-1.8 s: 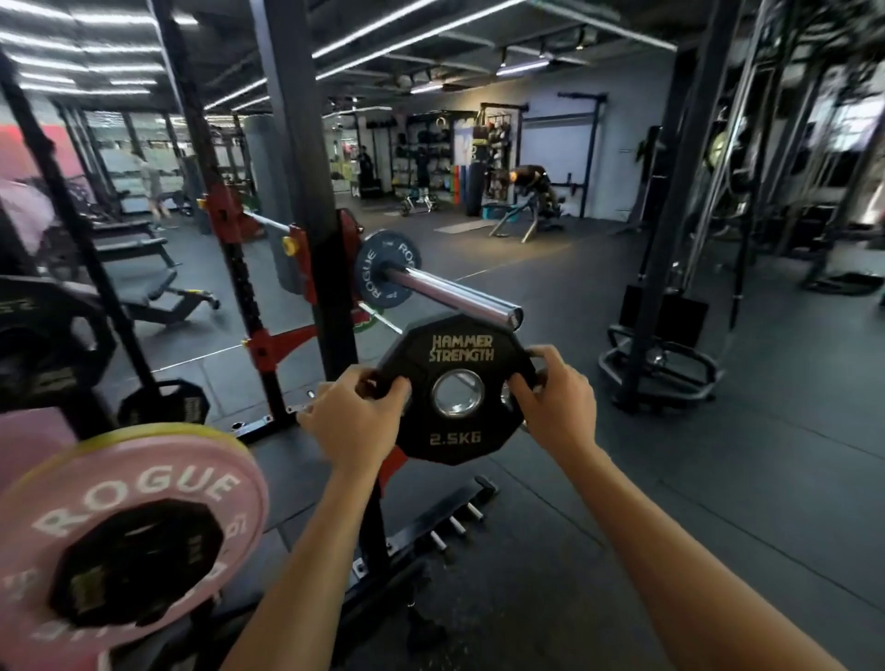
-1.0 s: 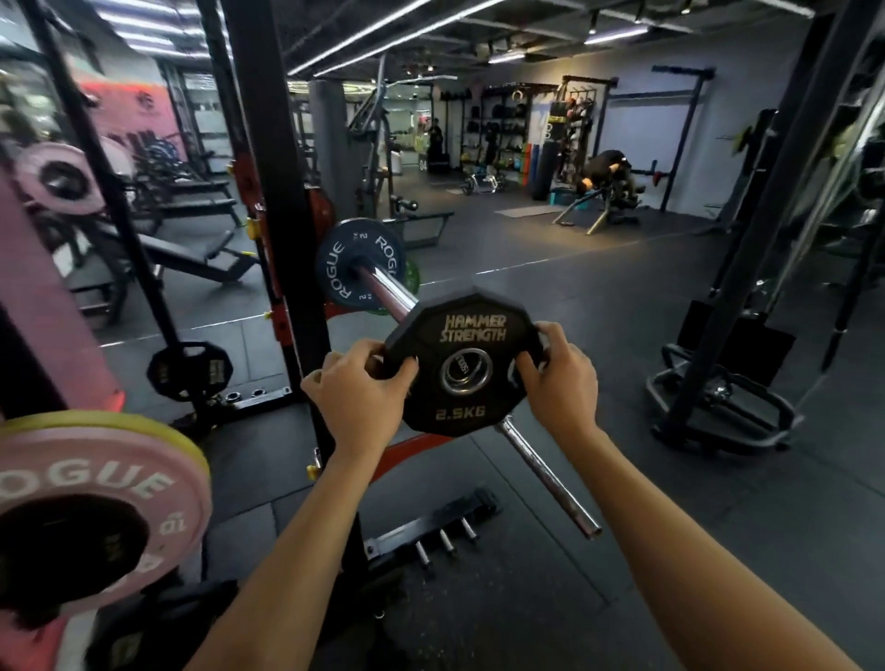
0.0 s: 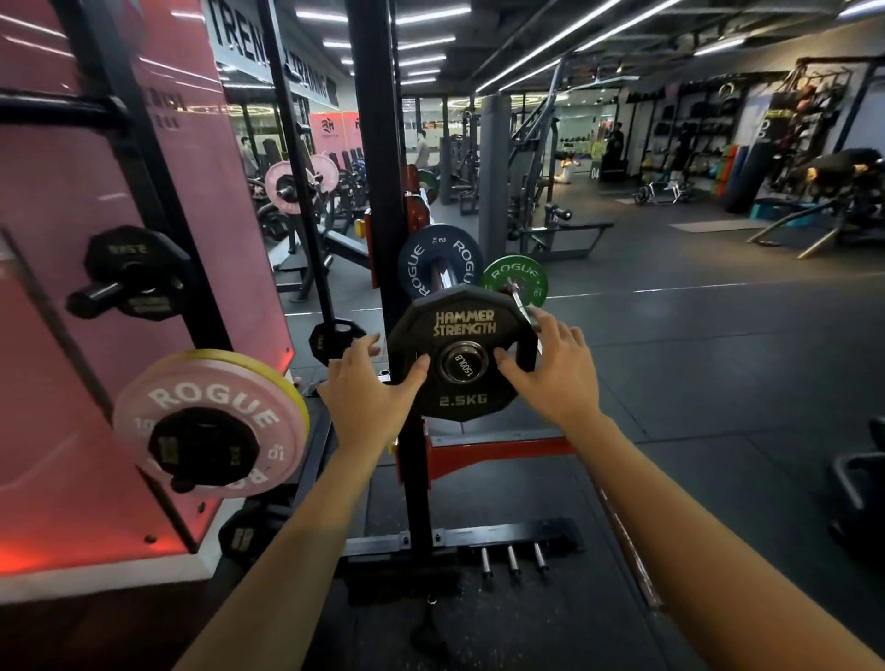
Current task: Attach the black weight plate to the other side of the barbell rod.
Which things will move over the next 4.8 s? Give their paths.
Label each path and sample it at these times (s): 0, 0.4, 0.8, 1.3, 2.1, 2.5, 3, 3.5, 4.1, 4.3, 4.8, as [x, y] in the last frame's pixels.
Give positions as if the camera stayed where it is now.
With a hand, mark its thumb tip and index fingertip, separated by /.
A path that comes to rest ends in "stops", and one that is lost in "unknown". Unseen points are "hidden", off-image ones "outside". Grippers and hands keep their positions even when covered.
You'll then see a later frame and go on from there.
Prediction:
black 2.5 kg weight plate: [463, 356] [460, 350] [450, 317] [443, 276] stops
left hand: [424, 356]/[384, 337] [440, 340]/[386, 316] [431, 316]/[395, 300] [424, 273]/[398, 260] [420, 266]/[388, 248] [421, 287]/[389, 268] [424, 350]/[396, 333] [392, 367]/[367, 340] [243, 414]/[236, 377] [24, 457]/[30, 417] outside
right hand: [500, 350]/[531, 312] [492, 334]/[530, 285] [479, 302]/[500, 275] [462, 265]/[480, 247] [461, 258]/[482, 240] [475, 276]/[490, 260] [481, 345]/[495, 322] [475, 355]/[503, 330] [339, 399]/[383, 365] [150, 423]/[211, 380] outside

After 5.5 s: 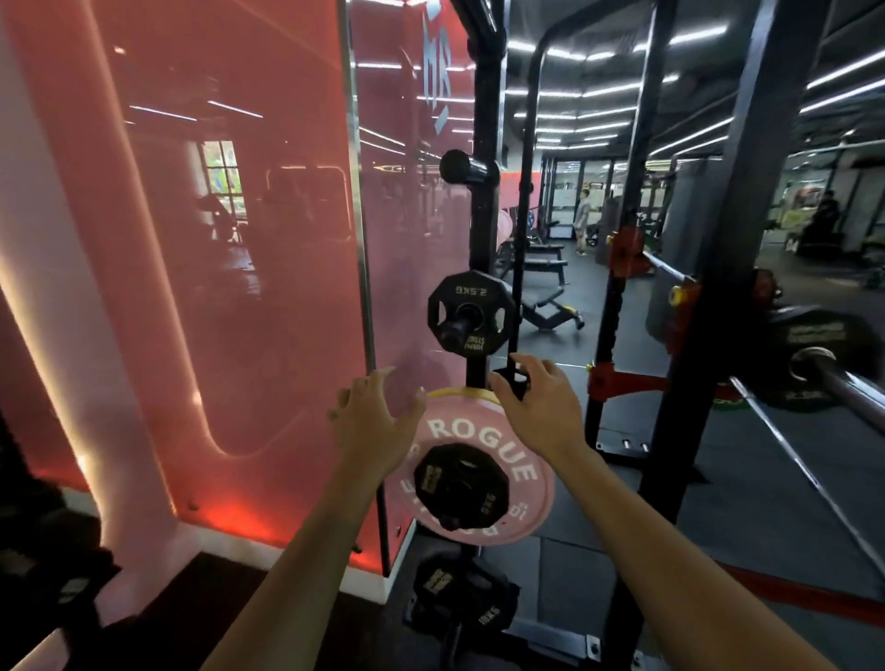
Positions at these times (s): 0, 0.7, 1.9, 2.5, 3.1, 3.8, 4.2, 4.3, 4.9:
black 2.5 kg weight plate: [472, 314] [472, 314] [455, 343] [447, 398] [608, 546] outside outside outside outside
left hand: [418, 389]/[392, 369] [430, 310]/[415, 294] [413, 326]/[412, 310] [377, 383]/[377, 358] [514, 514]/[508, 453] outside outside outside outside
right hand: [494, 371]/[513, 356] [495, 313]/[516, 300] [489, 337]/[505, 328] [504, 386]/[521, 365] [734, 585]/[758, 545] outside outside outside outside

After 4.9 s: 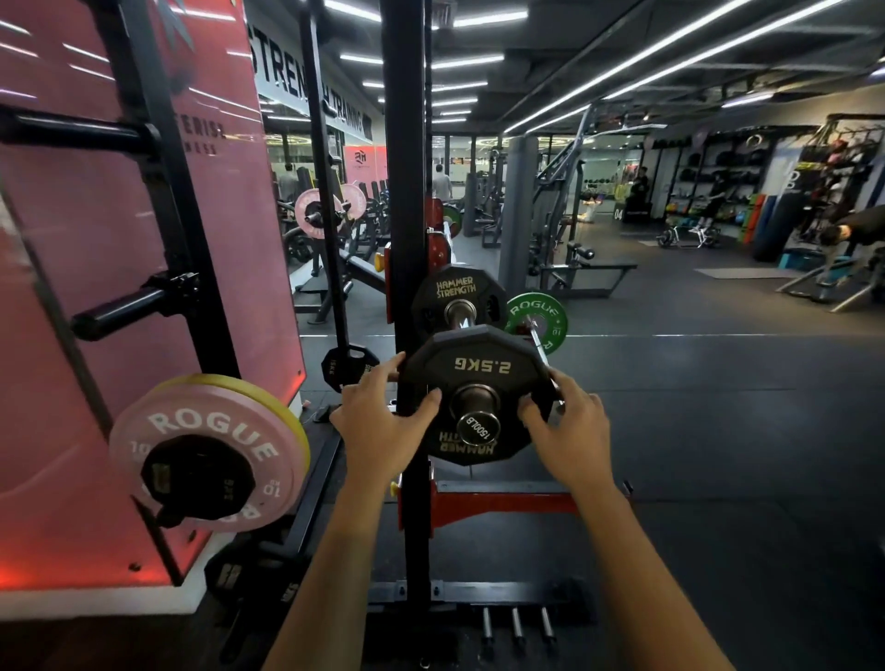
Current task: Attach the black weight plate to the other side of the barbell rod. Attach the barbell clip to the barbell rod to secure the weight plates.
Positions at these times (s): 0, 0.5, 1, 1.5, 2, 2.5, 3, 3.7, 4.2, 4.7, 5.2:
black 2.5 kg weight plate: [476, 397] [469, 369] [466, 325] [465, 322] stops
left hand: [440, 386]/[409, 353] [448, 352]/[405, 336] [445, 306]/[406, 297] [446, 301]/[403, 292] [442, 347]/[408, 332] [437, 438]/[407, 402] outside outside outside [66, 362]/[53, 341] [143, 324]/[128, 288]
right hand: [523, 396]/[543, 369] [501, 355]/[544, 330] [484, 308]/[518, 295] [484, 306]/[525, 295] [493, 350]/[520, 328] [522, 439]/[551, 405] [193, 538]/[270, 469] outside [34, 396]/[77, 363] [134, 341]/[166, 319] [165, 320]/[196, 290]

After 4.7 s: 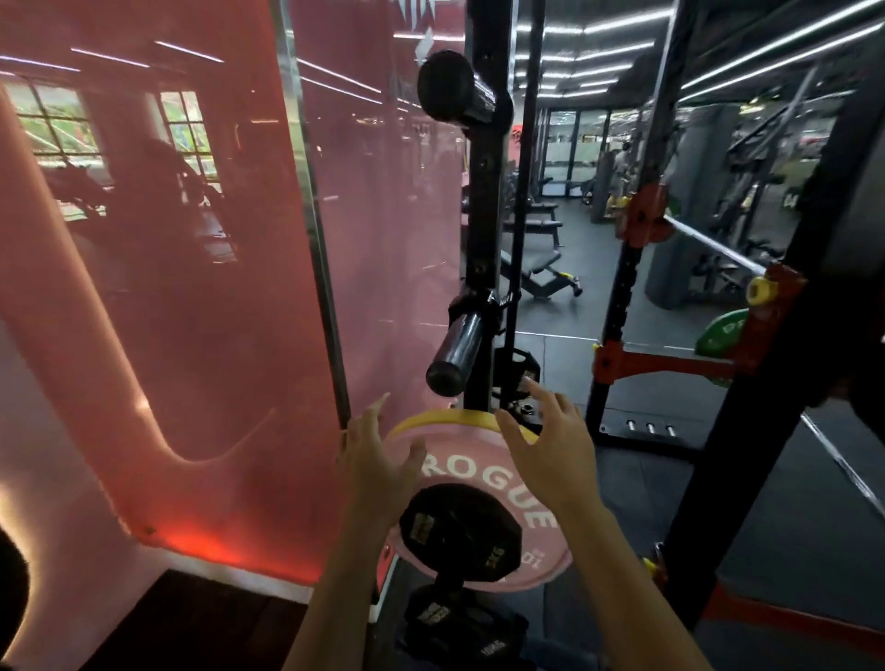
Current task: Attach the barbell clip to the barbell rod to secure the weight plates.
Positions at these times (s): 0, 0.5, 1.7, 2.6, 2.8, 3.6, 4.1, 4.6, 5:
black barbell clip: [474, 313] [474, 313] [462, 366] outside outside outside outside outside outside
left hand: [422, 430]/[391, 391] [447, 360]/[428, 310] [449, 406]/[428, 350] outside outside outside outside outside outside
right hand: [500, 408]/[525, 374] [479, 358]/[513, 320] [454, 405]/[492, 345] unknown

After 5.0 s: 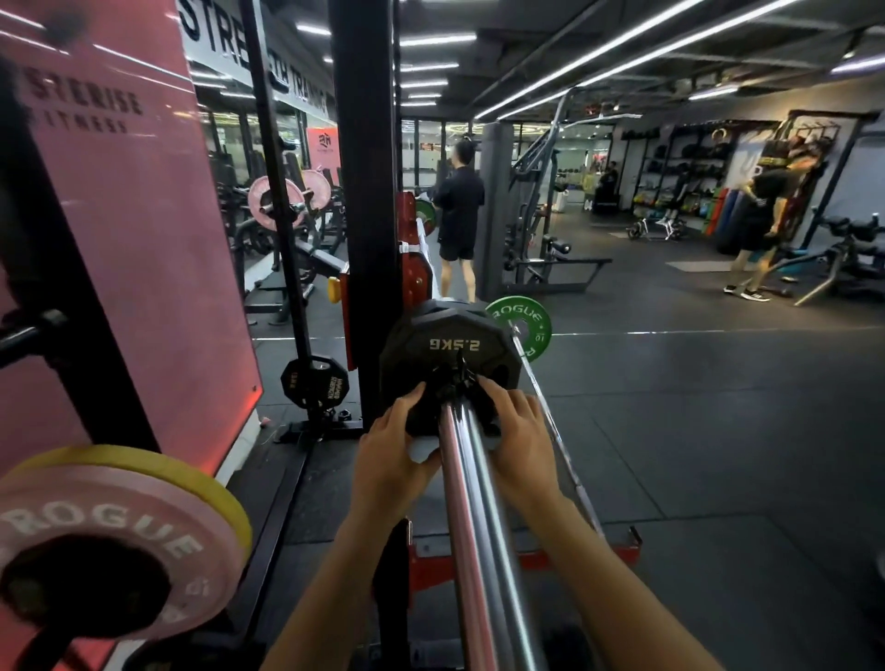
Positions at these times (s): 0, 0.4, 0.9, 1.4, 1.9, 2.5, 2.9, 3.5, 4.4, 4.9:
left hand: [449, 449]/[422, 383] [449, 440]/[422, 379] [454, 418]/[428, 377] [452, 397]/[439, 335] [448, 403]/[449, 336] [448, 409]/[437, 349] [448, 409]/[433, 358] [454, 459]/[423, 381] outside outside
right hand: [465, 430]/[480, 376] [468, 425]/[478, 369] [466, 432]/[485, 373] [465, 422]/[470, 364] [468, 414]/[468, 364] [466, 413]/[471, 351] [458, 400]/[471, 357] [472, 441]/[506, 368] outside outside

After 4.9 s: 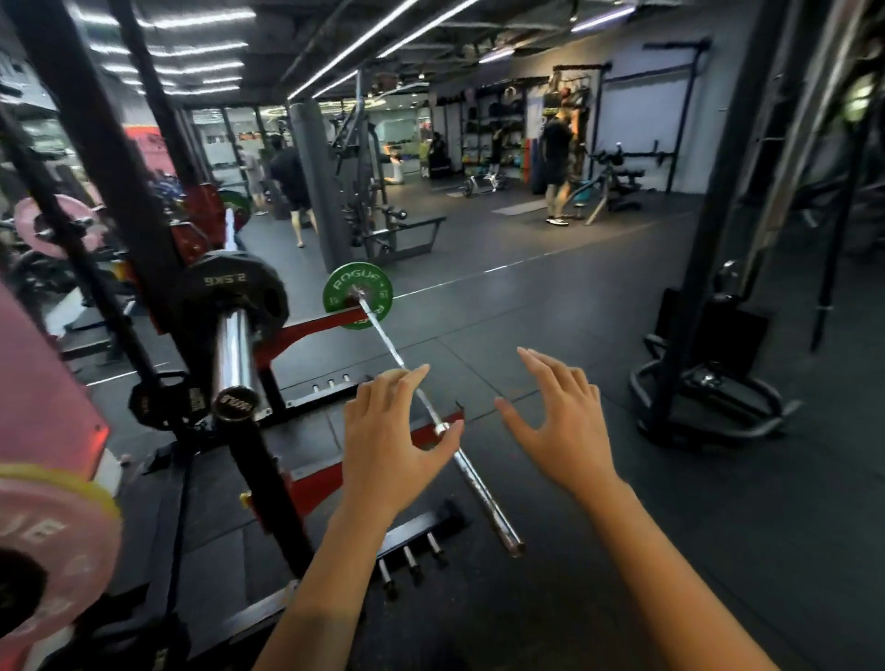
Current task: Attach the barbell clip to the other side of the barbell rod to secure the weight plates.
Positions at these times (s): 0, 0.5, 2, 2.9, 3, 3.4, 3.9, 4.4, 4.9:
left hand: [459, 422]/[425, 368] [560, 327]/[533, 299] [529, 211]/[512, 208] [485, 201]/[474, 204] [473, 200]/[462, 203] [444, 192]/[435, 195] [416, 189]/[407, 191] [373, 187]/[365, 189] [341, 191]/[334, 194]
right hand: [500, 398]/[520, 350] [587, 317]/[603, 286] [545, 209]/[548, 201] [493, 200]/[492, 197] [482, 199]/[480, 197] [452, 194]/[451, 192] [418, 189]/[416, 188] [380, 190]/[378, 188] [346, 193]/[344, 192]

